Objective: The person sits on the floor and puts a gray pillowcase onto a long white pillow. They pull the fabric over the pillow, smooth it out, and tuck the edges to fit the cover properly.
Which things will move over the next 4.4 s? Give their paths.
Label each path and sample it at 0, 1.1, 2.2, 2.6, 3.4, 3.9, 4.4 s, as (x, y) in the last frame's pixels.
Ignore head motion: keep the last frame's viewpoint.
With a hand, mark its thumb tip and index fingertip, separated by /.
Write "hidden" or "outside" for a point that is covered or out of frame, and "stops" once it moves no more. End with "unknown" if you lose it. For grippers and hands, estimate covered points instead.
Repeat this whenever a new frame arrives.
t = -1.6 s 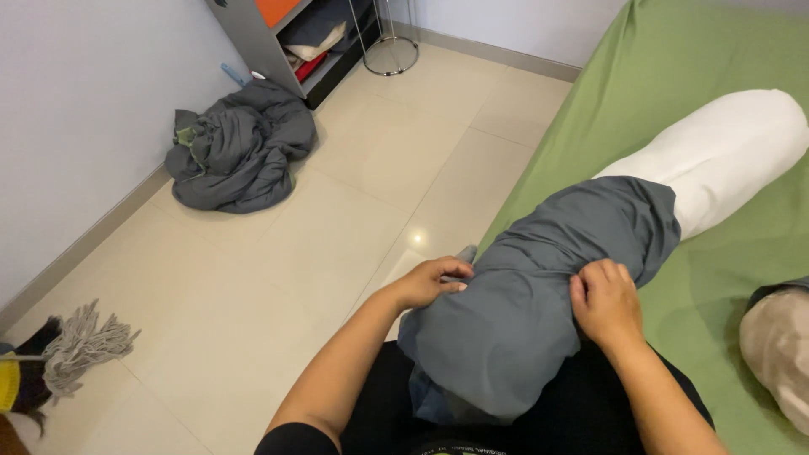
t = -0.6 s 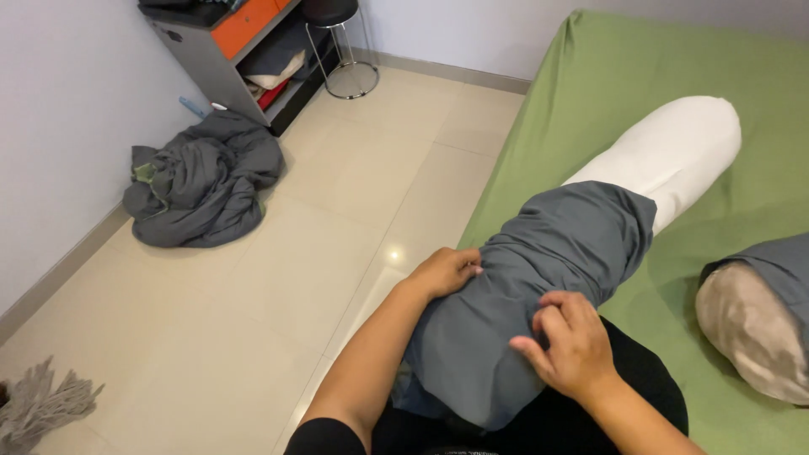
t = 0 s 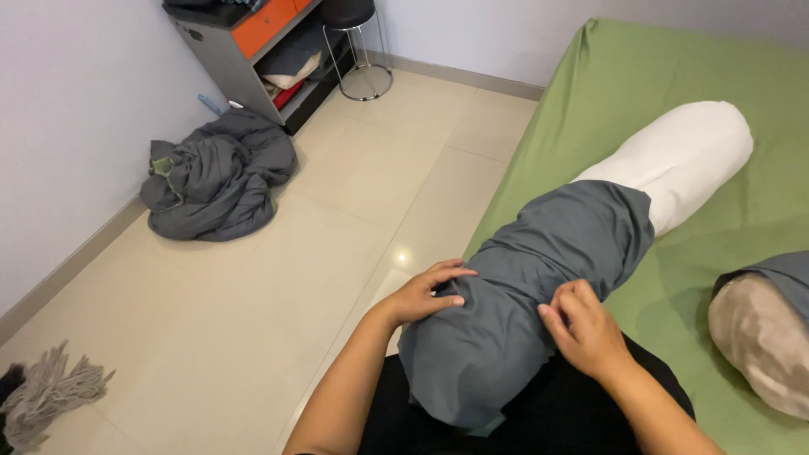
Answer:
long white bolster pillow: (674, 162) (649, 142) (661, 149) (653, 140) (648, 145) (667, 143) (625, 123)
gray pillowcase: (528, 293) (514, 269) (511, 268) (514, 266) (506, 262) (522, 242) (499, 233)
left hand: (459, 297)/(470, 268) (461, 259)/(461, 256) (441, 230)/(433, 237) (440, 244)/(436, 249) (454, 234)/(447, 233) (433, 329)/(434, 271) (417, 287)/(416, 247)
right hand: (540, 309)/(554, 307) (543, 272)/(552, 268) (500, 343)/(522, 331) (556, 277)/(565, 276) (526, 259)/(534, 259) (495, 262)/(515, 252) (481, 295)/(494, 293)

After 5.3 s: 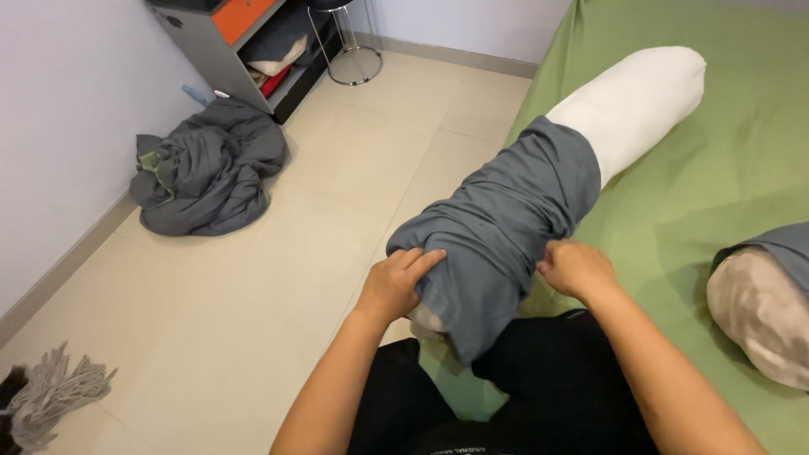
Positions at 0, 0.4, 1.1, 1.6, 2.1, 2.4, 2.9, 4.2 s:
long white bolster pillow: (628, 111) (686, 145) (668, 148) (684, 145) (713, 148) (701, 150) (702, 158) (672, 139)
gray pillowcase: (499, 230) (524, 251) (524, 255) (530, 265) (541, 258) (533, 254) (491, 265) (486, 251)
left hand: (413, 280)/(441, 253) (438, 339)/(462, 326) (445, 356)/(461, 304) (483, 350)/(450, 268) (489, 361)/(463, 287) (482, 332)/(475, 272) (444, 339)/(448, 328) (421, 326)/(403, 281)
right hand: (540, 267)/(551, 262) (485, 286)/(493, 271) (468, 268)/(476, 263) (479, 251)/(492, 227) (543, 229)/(553, 228) (548, 288)/(572, 281) (618, 239)/(625, 222) (558, 244)/(572, 246)

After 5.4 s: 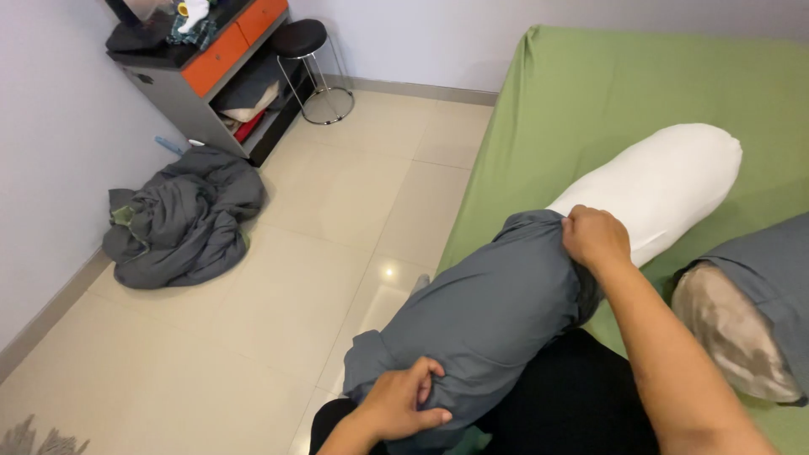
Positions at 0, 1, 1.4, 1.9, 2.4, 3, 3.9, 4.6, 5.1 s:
long white bolster pillow: (654, 190) (666, 214) (671, 208) (653, 207) (669, 213) (642, 208) (609, 251) (565, 220) (575, 295)
gray pillowcase: (474, 322) (451, 311) (464, 310) (463, 311) (484, 316) (431, 302) (403, 342) (341, 298) (380, 332)
left hand: (444, 416)/(438, 375) (423, 358)/(417, 356) (419, 379)/(414, 378) (434, 379)/(420, 359) (415, 332)/(389, 293) (436, 324)/(438, 299) (433, 297)/(406, 273) (350, 356)/(328, 352) (416, 320)/(400, 301)
right hand: (564, 220)/(572, 220) (540, 236)/(556, 208) (573, 230)/(580, 231) (480, 266)/(489, 250) (641, 230)/(652, 233) (553, 276)/(558, 274) (494, 293)/(503, 289) (520, 271)/(517, 254) (485, 373)/(490, 358)

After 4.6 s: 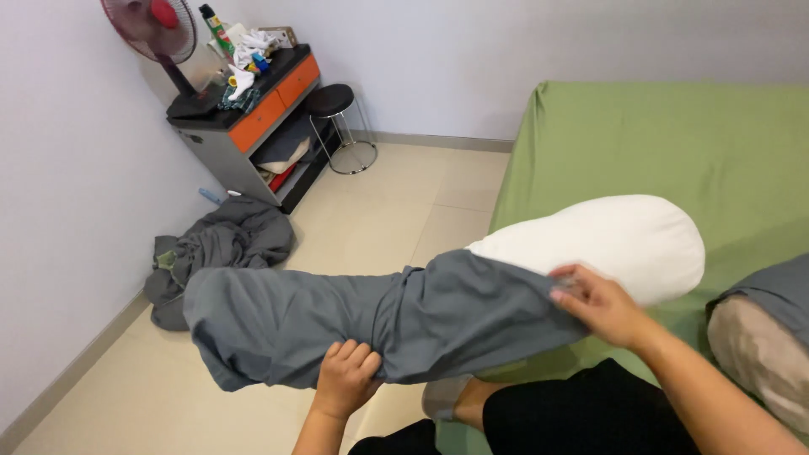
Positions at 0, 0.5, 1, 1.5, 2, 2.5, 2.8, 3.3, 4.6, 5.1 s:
long white bolster pillow: (600, 246) (614, 321) (591, 271) (574, 292) (450, 380) (443, 398) (445, 400) (394, 388) (411, 379) (405, 332)
gray pillowcase: (386, 322) (419, 358) (431, 355) (395, 362) (395, 324) (409, 311) (417, 323) (420, 306) (382, 304) (364, 264)
left hand: (394, 381)/(373, 375) (454, 347)/(437, 328) (449, 370)/(434, 372) (399, 385)/(392, 383) (389, 349)/(383, 341) (393, 321)/(394, 314) (394, 357)/(381, 359) (371, 380)/(376, 369) (353, 325)/(352, 308) (337, 295)/(341, 279)
right hand: (558, 297)/(553, 280) (528, 399)/(531, 385) (577, 236)/(574, 226) (634, 252)/(600, 261) (441, 321)/(436, 329) (411, 324)/(423, 293) (481, 354)/(478, 326) (459, 325)/(449, 309) (414, 297)/(410, 287) (431, 297)/(425, 270)

